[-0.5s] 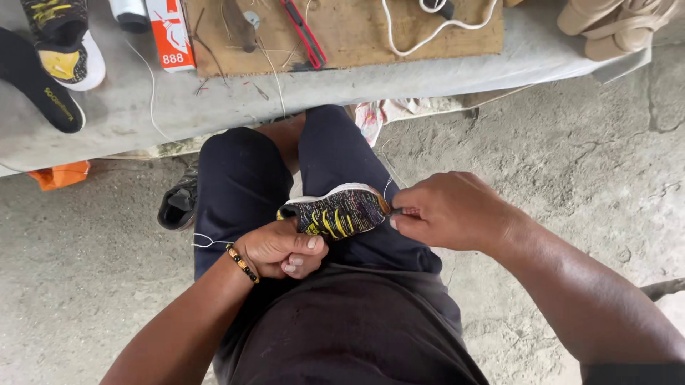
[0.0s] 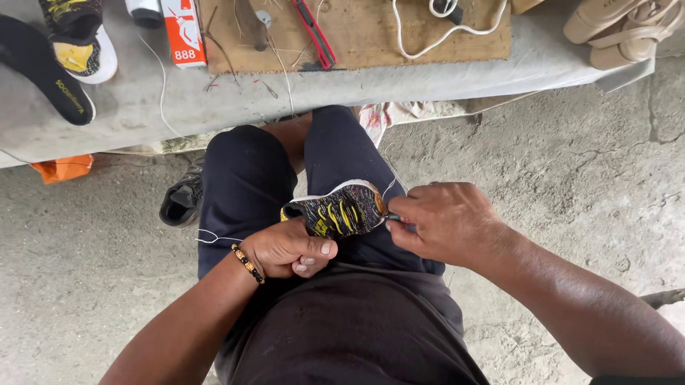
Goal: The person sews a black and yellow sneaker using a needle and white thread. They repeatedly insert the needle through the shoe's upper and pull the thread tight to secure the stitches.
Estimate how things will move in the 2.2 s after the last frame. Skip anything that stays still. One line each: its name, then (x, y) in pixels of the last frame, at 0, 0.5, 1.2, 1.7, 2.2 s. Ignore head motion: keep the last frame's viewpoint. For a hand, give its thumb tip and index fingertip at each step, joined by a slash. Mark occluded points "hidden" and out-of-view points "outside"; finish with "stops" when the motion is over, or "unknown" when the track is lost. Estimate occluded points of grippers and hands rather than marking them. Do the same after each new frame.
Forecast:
dark-handled sewing awl: (395, 217) (396, 214) (393, 212) (393, 210) (389, 200)
left hand: (339, 249)/(336, 247) (340, 250)/(332, 249) (337, 256)/(339, 246) (331, 264)/(343, 245) (309, 236)/(310, 236)
right hand: (387, 223)/(411, 221) (387, 218)/(411, 218) (385, 215)/(405, 214) (385, 214)/(407, 211) (386, 208)/(405, 206)

